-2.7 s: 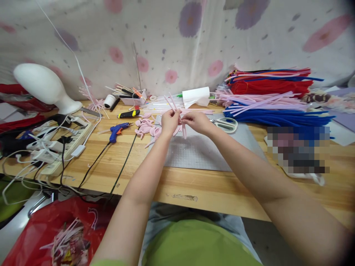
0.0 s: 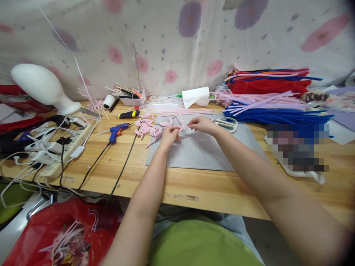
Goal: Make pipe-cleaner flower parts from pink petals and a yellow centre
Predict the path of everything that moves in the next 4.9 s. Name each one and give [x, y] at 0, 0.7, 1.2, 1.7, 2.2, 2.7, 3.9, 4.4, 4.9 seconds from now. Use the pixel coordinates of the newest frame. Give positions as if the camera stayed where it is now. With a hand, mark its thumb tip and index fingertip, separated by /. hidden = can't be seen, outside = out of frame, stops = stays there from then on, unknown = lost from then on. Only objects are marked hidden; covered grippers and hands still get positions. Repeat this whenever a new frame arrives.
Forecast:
pink pipe-cleaner bundle with long stems: [183, 128] [184, 127] [184, 123] [186, 121] [186, 122] [184, 122] [185, 123] [169, 125] [175, 126]
left hand: [178, 131]/[181, 129] [184, 131]/[186, 128] [183, 124]/[186, 123] [187, 125]/[191, 129] [185, 123]/[190, 128] [184, 125]/[186, 129] [187, 124]/[189, 126] [171, 121]/[172, 124] [176, 124]/[178, 126]
right hand: [189, 128]/[187, 128] [179, 122]/[183, 125] [181, 117]/[183, 119] [182, 114]/[186, 117] [185, 114]/[188, 117] [182, 114]/[187, 114] [182, 116]/[184, 118] [183, 114]/[185, 116] [184, 125]/[184, 118]

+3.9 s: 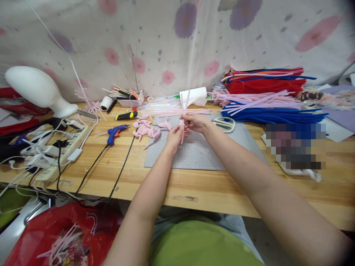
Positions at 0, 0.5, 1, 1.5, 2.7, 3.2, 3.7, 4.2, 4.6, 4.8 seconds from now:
pink pipe-cleaner bundle with long stems: [183, 124] [167, 126] [173, 127] [183, 131] [187, 133] [187, 130] stops
short pink pipe-cleaner piece: hidden [180, 127] [181, 128] [196, 125] [196, 123] [190, 129] hidden hidden hidden hidden
left hand: [185, 124]/[187, 127] [169, 122]/[170, 125] [174, 125]/[176, 126] [186, 133]/[185, 134] [188, 134]/[189, 134] [188, 132]/[186, 126] [188, 133]/[185, 123] [186, 134]/[185, 127] [188, 134]/[187, 130] [184, 131]/[185, 131]
right hand: [179, 117]/[181, 119] [181, 115]/[183, 117] [182, 126]/[182, 118] [198, 122]/[200, 119] [197, 124]/[199, 118] [191, 125]/[194, 121] [185, 129]/[188, 125] [186, 130]/[189, 125] [185, 123]/[184, 126] [186, 118]/[185, 122]

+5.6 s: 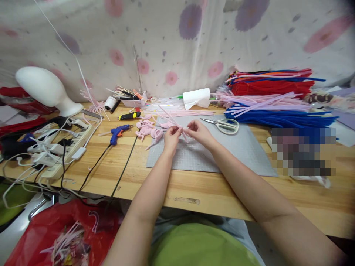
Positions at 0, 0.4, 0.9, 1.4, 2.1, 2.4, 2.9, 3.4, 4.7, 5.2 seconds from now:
pink pipe-cleaner bundle with long stems: [181, 130] [182, 131] [181, 130] [181, 130] [179, 129] [175, 129] [171, 129] [178, 131] [192, 130] [193, 133]
left hand: [183, 127]/[180, 129] [183, 129]/[179, 129] [182, 128]/[180, 126] [185, 129]/[181, 127] [179, 127]/[177, 126] [173, 124]/[174, 126] [167, 123]/[168, 127] [181, 127]/[180, 130] [194, 134]/[191, 135] [196, 135]/[194, 135]
right hand: [183, 131]/[187, 128] [185, 130]/[188, 131] [185, 130]/[186, 134] [185, 132]/[189, 135] [182, 132]/[184, 134] [181, 135]/[185, 138] [182, 137]/[185, 139] [183, 133]/[185, 135] [188, 125]/[191, 129] [193, 126]/[194, 125]

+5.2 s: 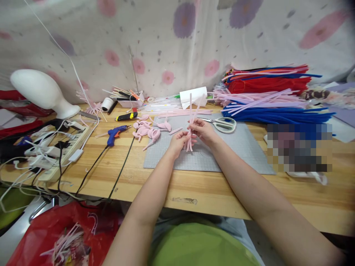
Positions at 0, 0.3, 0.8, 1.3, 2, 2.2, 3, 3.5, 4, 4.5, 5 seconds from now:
pink pipe-cleaner bundle with long stems: [190, 133] [191, 134] [192, 131] [188, 131] [185, 131] [185, 131] [186, 132] [188, 132] [186, 131] [189, 130] [186, 126]
left hand: [193, 134]/[192, 135] [193, 135]/[192, 138] [193, 135]/[193, 137] [192, 134]/[191, 135] [185, 132]/[182, 133] [184, 132]/[182, 132] [191, 137]/[190, 138] [192, 141]/[191, 140] [191, 137]/[190, 141] [191, 130]/[195, 134] [187, 126]/[190, 132]
right hand: [190, 126]/[191, 124] [191, 125]/[194, 125] [194, 124]/[193, 124] [187, 129]/[189, 126] [185, 131]/[185, 128] [184, 131]/[187, 129] [184, 131]/[186, 129] [187, 129]/[188, 126] [185, 129]/[188, 126] [188, 122]/[187, 124] [184, 118]/[188, 120]

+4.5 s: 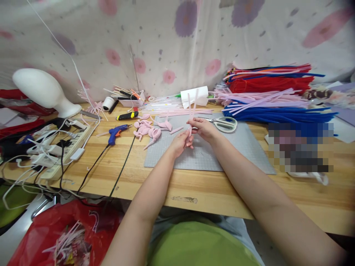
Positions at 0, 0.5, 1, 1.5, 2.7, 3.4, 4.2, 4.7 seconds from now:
pink pipe-cleaner bundle with long stems: [190, 129] [187, 126] [186, 129] [180, 132] [173, 130] [169, 129] [168, 128] [174, 129]
short pink pipe-cleaner piece: [176, 130] [176, 130] [176, 130] [176, 130] [176, 130] [176, 130] [178, 129] [186, 127]
left hand: [191, 129]/[196, 134] [188, 126]/[190, 131] [190, 128]/[190, 130] [182, 127]/[181, 130] [174, 125]/[174, 127] [169, 122]/[167, 127] [169, 123]/[168, 126] [178, 128]/[177, 129]
right hand: [188, 122]/[188, 123] [184, 117]/[189, 119] [180, 124]/[183, 126] [181, 136]/[182, 132] [176, 135]/[178, 132] [173, 137]/[173, 139] [180, 130]/[180, 127] [192, 125]/[194, 125]

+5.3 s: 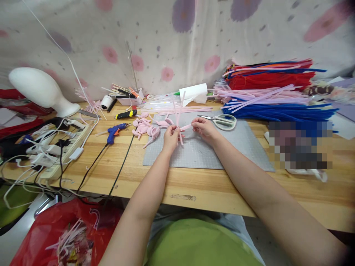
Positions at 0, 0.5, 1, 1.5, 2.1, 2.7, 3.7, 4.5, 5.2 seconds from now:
pink pipe-cleaner bundle with long stems: [179, 129] [184, 129] [181, 131] [182, 131] [183, 131] [184, 129] [184, 129] [187, 131] [191, 128]
short pink pipe-cleaner piece: [186, 127] [187, 126] [187, 127] [189, 128] [192, 129] [196, 111] [187, 136] hidden hidden
left hand: [180, 127]/[179, 128] [186, 132]/[182, 130] [184, 130]/[180, 129] [185, 131]/[181, 129] [186, 131]/[182, 130] [188, 130]/[184, 132] [185, 128]/[183, 126] [186, 129]/[184, 128] [190, 130]/[189, 133]
right hand: [192, 124]/[194, 124] [187, 124]/[186, 122] [188, 124]/[189, 123] [186, 127]/[189, 124] [187, 124]/[190, 125] [201, 106]/[201, 110] [184, 126]/[185, 127] [185, 125]/[186, 127] [191, 118]/[189, 120]

